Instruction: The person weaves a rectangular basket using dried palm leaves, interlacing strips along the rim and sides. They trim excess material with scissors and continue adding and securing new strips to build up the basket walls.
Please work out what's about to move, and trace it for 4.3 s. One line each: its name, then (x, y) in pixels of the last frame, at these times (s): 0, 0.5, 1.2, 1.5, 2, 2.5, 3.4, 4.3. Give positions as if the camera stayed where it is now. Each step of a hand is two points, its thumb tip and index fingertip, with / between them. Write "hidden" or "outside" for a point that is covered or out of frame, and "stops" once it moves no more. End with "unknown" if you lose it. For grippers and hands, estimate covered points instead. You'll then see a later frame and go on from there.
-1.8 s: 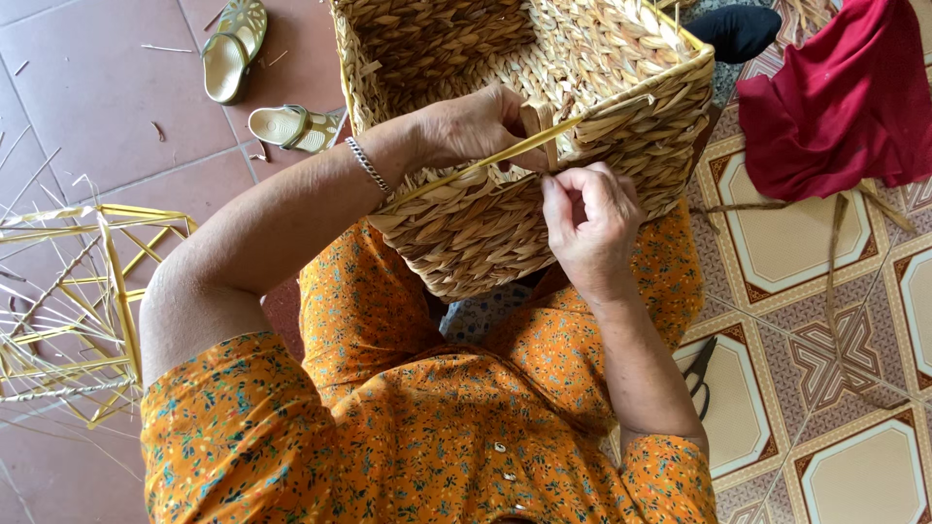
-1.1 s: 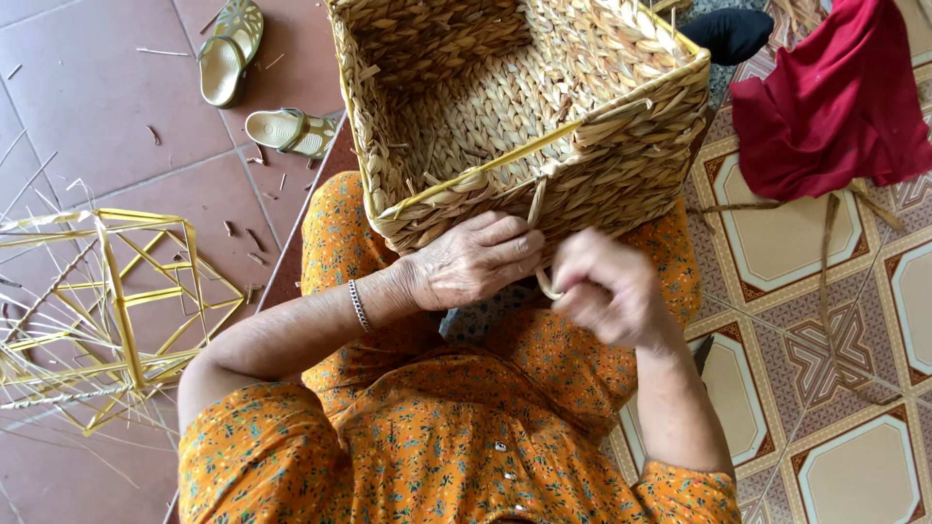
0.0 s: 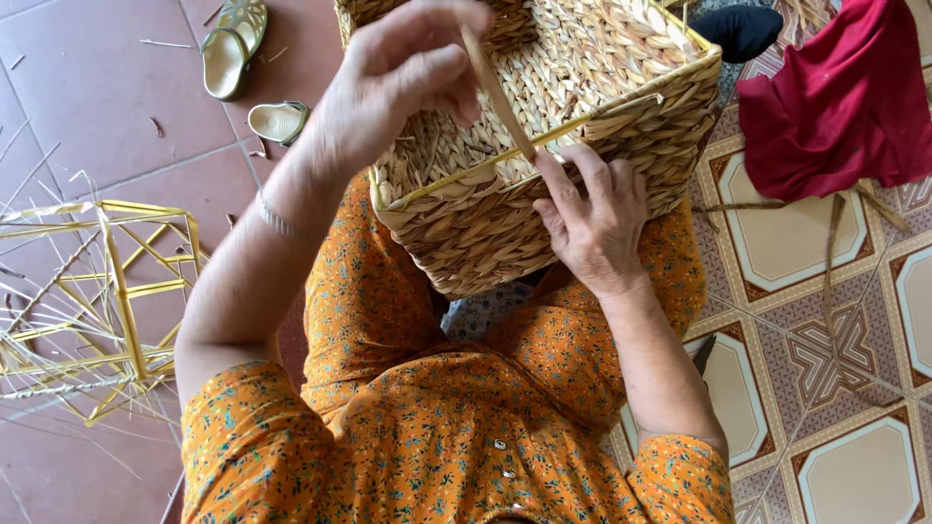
dried palm leaf strip: (498, 96) (558, 138) (518, 93) (506, 118) (525, 119) (515, 141) (516, 146) (535, 251)
left hand: (446, 62)/(470, 36) (531, 130)/(537, 140) (520, 83)/(516, 112) (515, 85)/(510, 16) (520, 118)/(523, 131) (532, 179)/(534, 164) (529, 178)/(540, 167) (523, 268)/(544, 227)
right hand: (538, 202)/(544, 152) (528, 208)/(556, 153) (533, 216)/(549, 185) (543, 215)/(543, 184) (541, 214)/(541, 184) (534, 218)/(537, 188) (527, 215)/(544, 191) (563, 302)/(564, 307)

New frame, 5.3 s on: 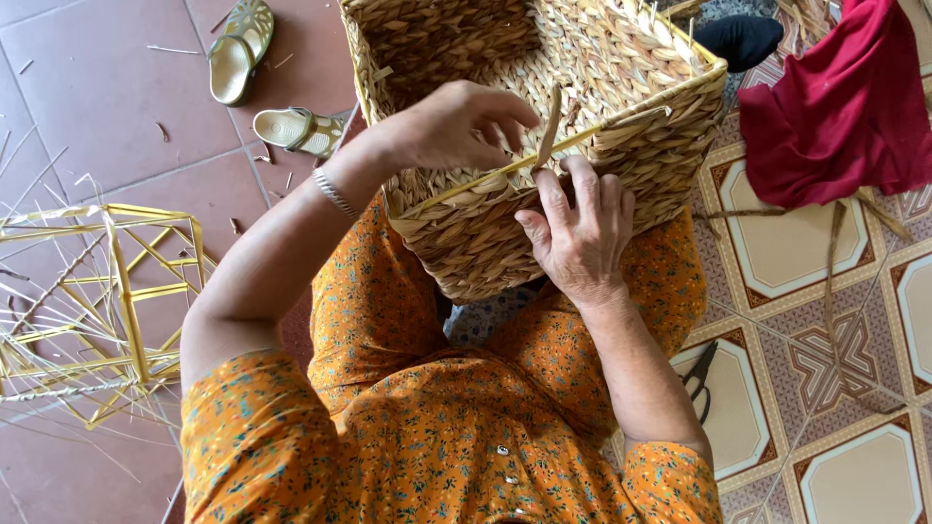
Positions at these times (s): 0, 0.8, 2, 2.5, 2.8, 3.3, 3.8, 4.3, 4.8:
dried palm leaf strip: (550, 128) (527, 134) (525, 155) (524, 163) (538, 216) (533, 247) (524, 183) (536, 152) (535, 166)
left hand: (518, 158)/(537, 129) (517, 135)/(538, 114) (536, 188)/(532, 176) (535, 191)/(545, 178) (503, 120)/(523, 88) (516, 276)/(542, 242) (504, 176)/(498, 172) (521, 163)/(540, 150) (536, 170)/(556, 156)
right hand: (520, 214)/(545, 168) (532, 222)/(540, 196) (512, 232)/(537, 197) (534, 207)/(558, 197) (549, 241)/(564, 248) (567, 255)/(570, 249) (547, 218)/(546, 192) (520, 202)/(542, 173) (515, 201)/(538, 170)

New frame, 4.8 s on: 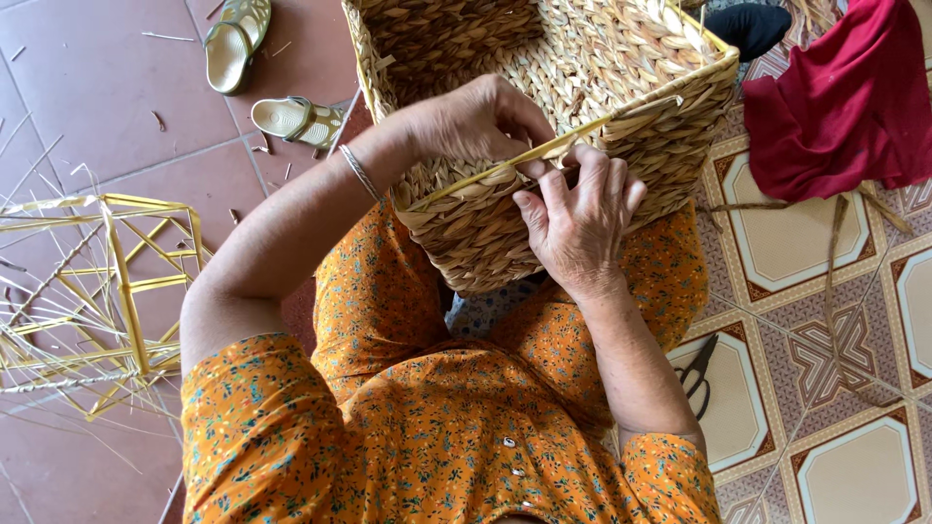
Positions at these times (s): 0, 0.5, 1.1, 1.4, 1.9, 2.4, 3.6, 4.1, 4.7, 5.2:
dried palm leaf strip: (536, 157) (513, 149) (519, 152) (516, 153) (519, 154) (525, 164) (515, 230) (537, 173) (528, 161) (507, 166)
left hand: (536, 162)/(558, 147) (498, 131)/(513, 117) (519, 164)/(529, 154) (515, 174)/(524, 166) (509, 172)/(527, 173) (518, 177)/(530, 172) (509, 268)/(524, 244) (525, 168)/(524, 156) (521, 163)/(543, 151) (481, 162)/(502, 156)
right hand: (516, 193)/(539, 161) (524, 224)/(533, 187) (503, 237)/(521, 195) (503, 237)/(521, 194) (503, 232)/(521, 193) (525, 200)/(547, 192) (522, 189)/(523, 180) (528, 203)/(532, 189) (491, 195)/(518, 167) (516, 210)/(513, 191)

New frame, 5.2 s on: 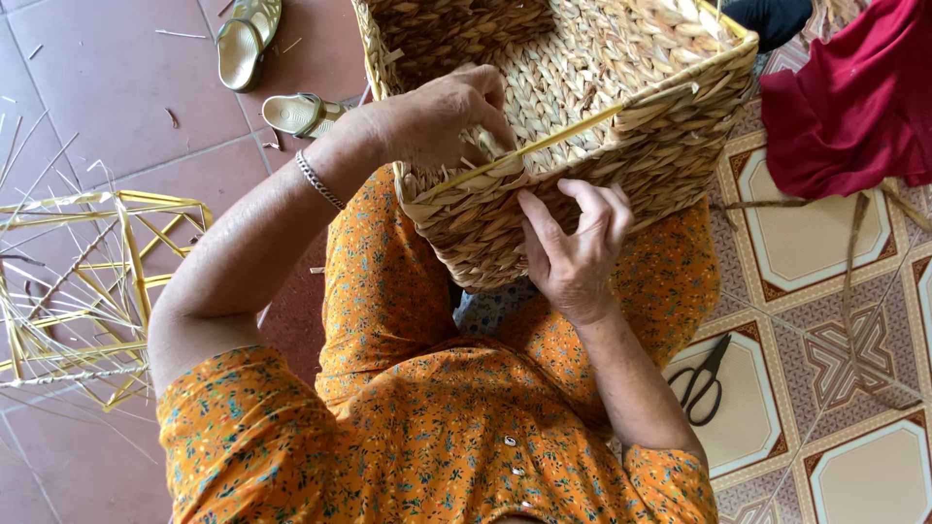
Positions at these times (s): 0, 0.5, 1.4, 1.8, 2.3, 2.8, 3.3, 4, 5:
dried palm leaf strip: (517, 163) (529, 165) (531, 169) (531, 169) (534, 169) (532, 173) (512, 220) (503, 201) (541, 196)
left hand: (491, 158)/(513, 153) (511, 158)/(518, 152) (509, 181)/(526, 178) (516, 180)/(530, 166) (506, 158)/(533, 141) (522, 146)/(537, 137) (502, 201)/(532, 144) (496, 202)/(503, 178) (538, 153)/(549, 153)
right hand: (526, 207)/(524, 188) (530, 216)/(522, 195) (532, 220)/(528, 197) (525, 207)/(542, 194) (531, 208)/(541, 217) (529, 200)/(538, 208) (503, 257)/(524, 245) (482, 238)/(484, 223) (563, 189)/(576, 184)

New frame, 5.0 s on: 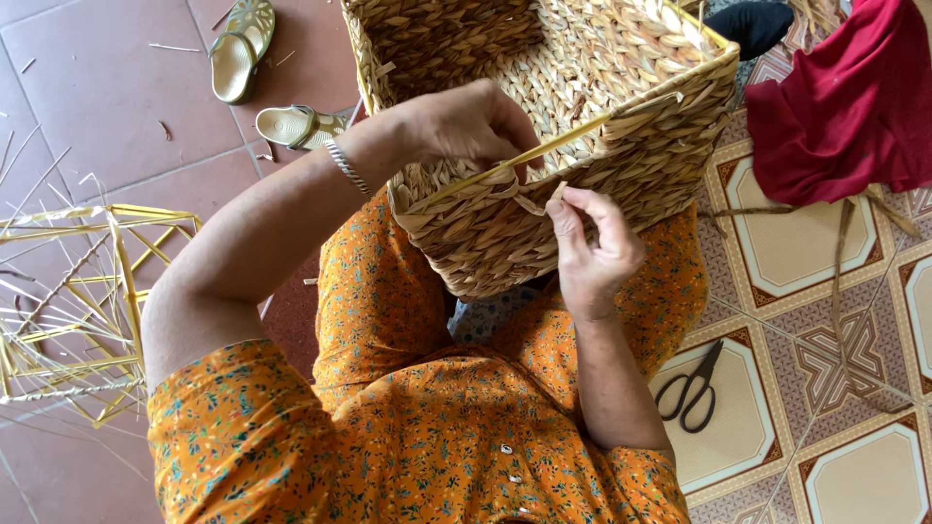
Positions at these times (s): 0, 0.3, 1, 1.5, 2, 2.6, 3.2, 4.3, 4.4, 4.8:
woven rectangular basket: (536, 125) (533, 126) (528, 126) (527, 127) (526, 126) (525, 128) (521, 127) (478, 127) (477, 115) (464, 100)
left hand: (529, 163)/(540, 163) (534, 186)/(552, 174) (531, 185)/(550, 175) (538, 176)/(553, 169) (561, 158)/(551, 164) (553, 173)/(553, 169) (555, 162)/(549, 176) (358, 165)/(309, 123) (348, 156)/(307, 117) (294, 101)/(291, 68)
right hand: (554, 198)/(567, 193) (541, 195)/(549, 187) (531, 210)/(552, 191) (536, 195)/(557, 193) (538, 201)/(563, 190) (578, 196)/(570, 172) (573, 204)/(566, 182) (594, 172)/(637, 148) (593, 171)/(632, 153) (594, 160)/(606, 141)

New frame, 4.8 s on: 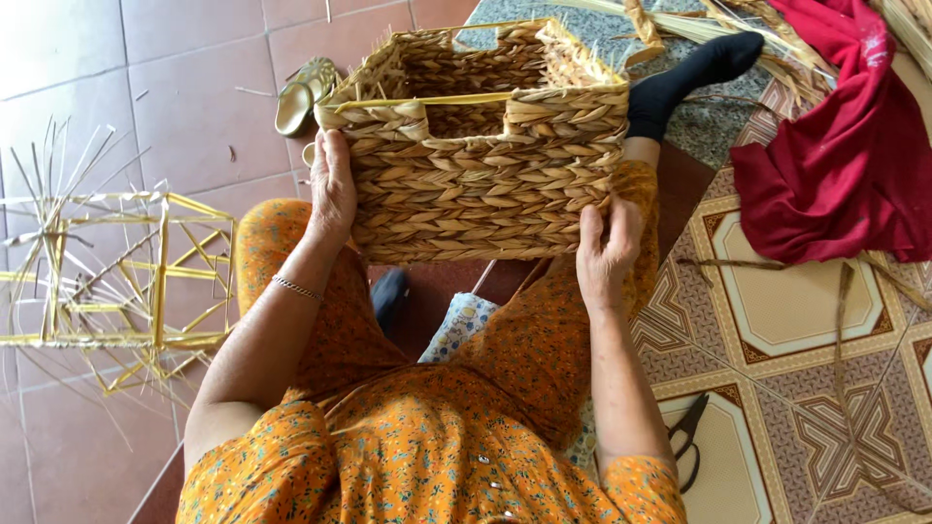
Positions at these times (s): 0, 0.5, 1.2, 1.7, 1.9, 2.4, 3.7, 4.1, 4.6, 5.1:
woven rectangular basket: (475, 143) (453, 169) (459, 193) (441, 191) (441, 191) (462, 202) (466, 197) (512, 189) (515, 155) (520, 123)
black metal scissors: (684, 437) (684, 437) (684, 437) (685, 435) (687, 436) (695, 402) (573, 249) (572, 258) (609, 162) (636, 102)
left hand: (332, 131)/(337, 107) (305, 159)/(327, 149) (322, 184)/(324, 160) (343, 180)/(312, 139) (484, 195)/(487, 159) (544, 157)/(557, 151) (422, 72)/(422, 44) (323, 176)/(317, 149) (371, 179)/(347, 148) (380, 151)/(350, 110)
right hand: (588, 204)/(602, 189) (566, 263)/(573, 257) (663, 367)/(709, 367) (689, 417)/(709, 433) (681, 437)/(716, 450) (720, 393)/(709, 400) (632, 243)/(667, 219) (622, 247)/(657, 232) (651, 153)/(680, 139) (668, 96)/(694, 88)

